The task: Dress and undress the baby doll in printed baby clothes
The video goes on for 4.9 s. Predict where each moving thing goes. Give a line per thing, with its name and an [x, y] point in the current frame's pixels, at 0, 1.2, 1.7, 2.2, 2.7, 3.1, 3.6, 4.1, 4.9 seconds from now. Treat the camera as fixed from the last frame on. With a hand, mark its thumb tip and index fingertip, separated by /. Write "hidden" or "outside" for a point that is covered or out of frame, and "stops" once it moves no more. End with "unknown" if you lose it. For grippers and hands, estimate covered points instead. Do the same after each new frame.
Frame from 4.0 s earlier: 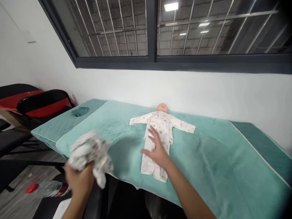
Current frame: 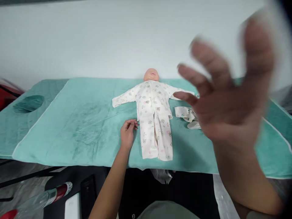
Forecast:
printed long-sleeved baby top: [153, 97] [153, 97] [150, 96] [151, 95] [151, 94] [151, 94] [151, 93] [151, 92] [164, 92]
left hand: [134, 121]/[135, 121] [146, 88]/[151, 86] [146, 91]/[152, 89] [146, 90]/[152, 90] [147, 99]/[151, 100] [148, 99]/[151, 100] [151, 99]/[151, 100] [151, 99]/[152, 98] [121, 93]/[119, 93]
right hand: [183, 111]/[199, 60] [151, 85]/[155, 88] [153, 92]/[154, 95] [156, 88]/[157, 91] [150, 103]/[155, 104] [155, 103]/[158, 106] [154, 104]/[155, 105] [154, 100]/[154, 103] [180, 92]/[182, 97]

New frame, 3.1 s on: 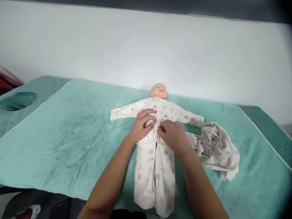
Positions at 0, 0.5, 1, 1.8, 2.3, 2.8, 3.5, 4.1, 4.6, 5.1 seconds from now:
printed long-sleeved baby top: [157, 117] [158, 116] [159, 116] [174, 117] [179, 117] [173, 116] [130, 125] [127, 129] [183, 133] [185, 127]
left hand: [154, 122]/[156, 123] [156, 123]/[156, 123] [156, 123]/[158, 121] [123, 109]/[121, 109] [141, 108]/[143, 102] [131, 106]/[134, 105] [125, 107]/[129, 109] [121, 115]/[122, 106] [122, 119]/[122, 110] [154, 107]/[158, 100]
right hand: [161, 127]/[164, 132] [159, 128]/[160, 129] [160, 124]/[159, 127] [192, 119]/[192, 124] [163, 119]/[162, 110] [143, 114]/[141, 109] [139, 107]/[138, 104] [135, 110]/[132, 103] [195, 122]/[199, 116] [194, 121]/[198, 121]

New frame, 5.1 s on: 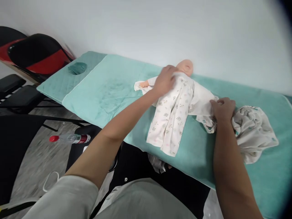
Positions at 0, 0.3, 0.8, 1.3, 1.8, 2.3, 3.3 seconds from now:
baby doll: [178, 90] [176, 88] [175, 87] [170, 87] [165, 88] [173, 93] [174, 90]
printed long-sleeved baby top: [199, 100] [201, 99] [204, 101] [201, 95] [198, 92] [204, 87] [204, 87]
left hand: [173, 77]/[178, 72] [193, 93]/[197, 83] [193, 96]/[197, 88] [194, 84]/[197, 84] [187, 76]/[187, 72] [186, 82]/[190, 78] [160, 93]/[163, 88]
right hand: [212, 102]/[216, 102] [216, 101]/[215, 101] [221, 102]/[223, 102] [219, 101]/[222, 102] [219, 102]/[220, 101] [211, 97]/[211, 94] [184, 91]/[190, 93]

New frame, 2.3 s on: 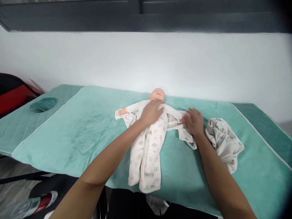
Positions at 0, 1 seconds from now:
printed baby pants: [147, 152] [151, 144]
left hand: [162, 108]/[164, 104] [142, 120]/[144, 114]
right hand: [186, 115]/[185, 113] [163, 115]/[168, 115]

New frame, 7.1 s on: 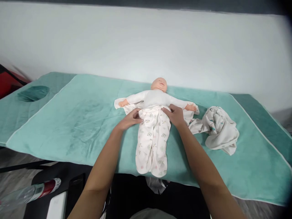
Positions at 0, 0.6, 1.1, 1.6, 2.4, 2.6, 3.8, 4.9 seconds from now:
baby doll: [156, 105] [156, 105] [156, 105] [156, 105] [156, 105] [156, 105] [157, 109] [93, 92]
printed baby pants: [153, 141] [153, 144] [152, 145] [154, 151] [157, 197] [152, 188] [131, 136] [131, 136]
left hand: [144, 120]/[143, 113] [144, 127]/[142, 119] [144, 136]/[141, 135] [148, 153]/[143, 149] [156, 197]/[164, 180] [147, 180]/[152, 171] [145, 110]/[149, 111] [79, 90]/[90, 98]
right hand: [162, 109]/[172, 114] [163, 127]/[168, 121] [166, 135]/[168, 134] [164, 148]/[170, 147] [164, 200]/[169, 196] [162, 212]/[162, 189] [160, 91]/[163, 90] [91, 78]/[99, 74]

